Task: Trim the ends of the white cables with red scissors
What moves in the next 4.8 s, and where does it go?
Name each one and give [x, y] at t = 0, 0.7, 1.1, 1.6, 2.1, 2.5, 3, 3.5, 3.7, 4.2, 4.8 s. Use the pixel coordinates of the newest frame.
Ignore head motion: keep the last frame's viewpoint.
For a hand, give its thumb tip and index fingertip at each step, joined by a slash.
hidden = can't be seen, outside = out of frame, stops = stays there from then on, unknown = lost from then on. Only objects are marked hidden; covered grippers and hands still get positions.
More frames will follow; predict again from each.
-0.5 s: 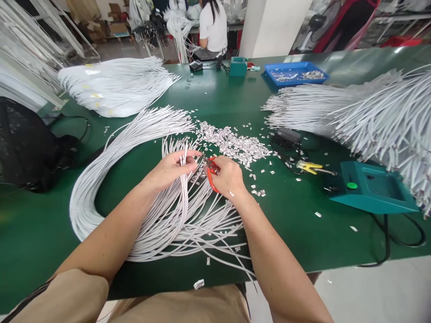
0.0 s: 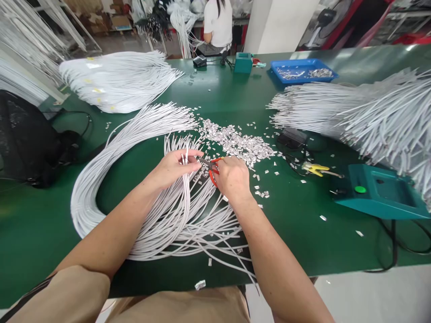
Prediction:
red scissors: [211, 168] [211, 169] [213, 169] [223, 164] [234, 163] [218, 177] [218, 176] [221, 169] [225, 171] [240, 194] [247, 204]
small bunch of white cables: [187, 187] [186, 186] [186, 186] [186, 188] [187, 192] [188, 194] [186, 193] [186, 195] [187, 194] [190, 209] [156, 234]
left hand: [202, 165]/[203, 155] [202, 164]/[202, 156] [202, 164]/[202, 156] [202, 167]/[204, 153] [204, 172]/[206, 154] [204, 173]/[202, 165] [203, 174]/[201, 161] [203, 176]/[204, 157] [200, 174]/[204, 158] [204, 194]/[207, 166] [159, 216]/[158, 204]
right hand: [215, 165]/[218, 170] [211, 167]/[216, 172] [213, 166]/[220, 175] [206, 158]/[208, 166] [215, 156]/[216, 164] [219, 176]/[221, 180] [221, 175]/[224, 182] [201, 165]/[203, 166] [208, 167]/[210, 168] [227, 190]/[227, 190] [237, 198]/[236, 196]

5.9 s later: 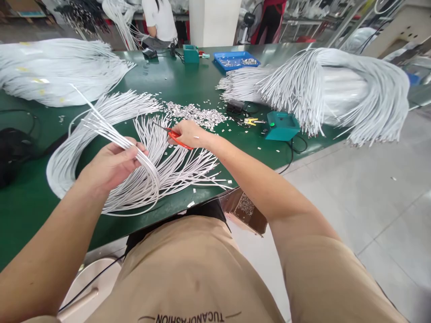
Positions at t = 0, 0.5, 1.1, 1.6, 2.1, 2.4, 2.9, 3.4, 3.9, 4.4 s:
red scissors: [174, 135] [178, 162] [194, 109] [190, 117] [193, 113] [190, 118] [186, 133] [187, 134] [186, 134] [192, 125]
small bunch of white cables: [148, 165] [145, 151] [169, 140] [165, 141] stops
left hand: [142, 150]/[135, 146] [147, 126]/[142, 126] [181, 126]/[179, 126] [179, 123]/[170, 128] [182, 125]/[176, 128] [182, 124]/[174, 127] [178, 126]/[171, 126] stops
right hand: [169, 142]/[175, 145] [174, 164]/[183, 167] [181, 106]/[182, 114] [177, 116]/[179, 120] [180, 111]/[184, 120] [178, 115]/[182, 123] [180, 133]/[189, 136] [183, 133]/[190, 137] [184, 132]/[189, 138] [182, 125]/[186, 129]

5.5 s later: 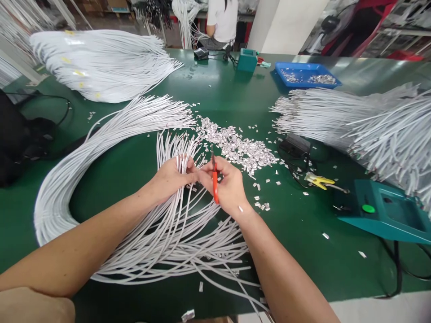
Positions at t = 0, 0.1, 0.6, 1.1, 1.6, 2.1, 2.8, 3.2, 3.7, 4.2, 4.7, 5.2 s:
red scissors: [215, 177] [224, 170] [234, 164] [235, 164] [224, 169] [212, 178] [210, 175] [210, 175] [227, 168] stops
left hand: [203, 174]/[190, 171] [204, 174]/[190, 171] [202, 176]/[205, 173] [206, 170]/[201, 171] [206, 173]/[204, 161] [203, 171]/[199, 165] [201, 170]/[199, 169] [201, 170]/[197, 169] [202, 171]/[200, 168] [204, 172]/[200, 169] [205, 172]/[202, 171] [206, 174]/[203, 174]
right hand: [198, 170]/[206, 176] [205, 163]/[209, 175] [216, 155]/[218, 164] [214, 157]/[215, 162] [206, 162]/[210, 174] [204, 174]/[215, 184] [209, 174]/[214, 184] [209, 175]/[213, 182] [207, 164]/[206, 164] stops

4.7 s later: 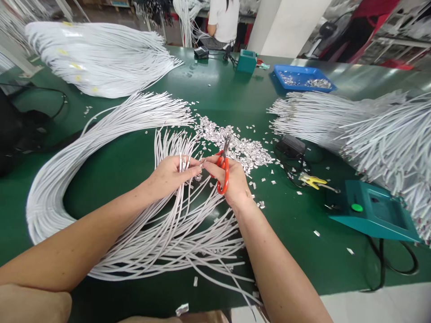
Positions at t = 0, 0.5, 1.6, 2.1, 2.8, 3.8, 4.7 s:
red scissors: [224, 166] [223, 165] [220, 166] [214, 173] [207, 175] [209, 174] [198, 185]
left hand: [203, 169]/[200, 169] [204, 171]/[201, 171] [202, 172]/[196, 167] [198, 168]/[187, 163] [196, 169]/[187, 163] [198, 171]/[186, 167] [196, 168]/[193, 162]
right hand: [203, 164]/[203, 163] [205, 162]/[204, 163] [202, 161]/[201, 165] [203, 169]/[210, 175] [206, 173]/[211, 183] [197, 168]/[201, 174] [182, 183]/[194, 189]

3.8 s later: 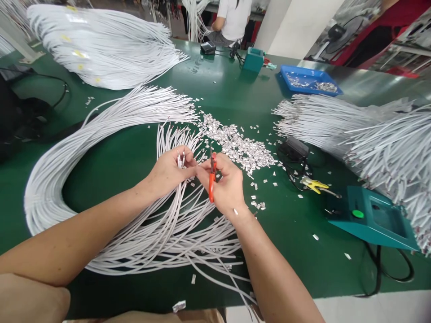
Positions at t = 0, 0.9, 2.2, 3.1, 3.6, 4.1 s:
red scissors: [212, 172] [201, 183] [208, 177] [224, 168] [219, 171] [219, 171]
left hand: [202, 169]/[189, 164] [199, 166]/[196, 160] [197, 170]/[187, 164] [202, 173]/[190, 171] [198, 172]/[184, 166] [194, 177]/[198, 161]
right hand: [200, 166]/[204, 172] [184, 181]/[196, 187] [200, 176]/[213, 186] [201, 167]/[198, 170] [199, 162]/[202, 174] [209, 162]/[208, 166]

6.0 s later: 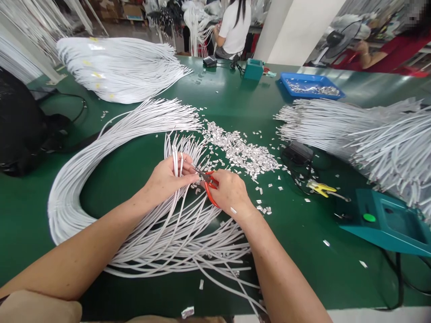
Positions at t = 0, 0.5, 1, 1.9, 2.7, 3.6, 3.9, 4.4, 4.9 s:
red scissors: [209, 182] [209, 183] [222, 176] [232, 170] [213, 182] [223, 180] [225, 174] stops
left hand: [200, 176]/[192, 165] [197, 174]/[188, 169] [203, 176]/[191, 175] [202, 177]/[204, 168] [203, 176]/[200, 171] [202, 173]/[201, 174] [203, 177]/[203, 181] [204, 177]/[202, 176] [204, 179]/[198, 180]
right hand: [205, 180]/[213, 190] [202, 182]/[211, 190] [203, 173]/[201, 176] [214, 162]/[212, 165] [205, 180]/[215, 189] [210, 174]/[211, 180] [205, 171]/[202, 171] [204, 171]/[206, 174] [205, 172]/[208, 176]

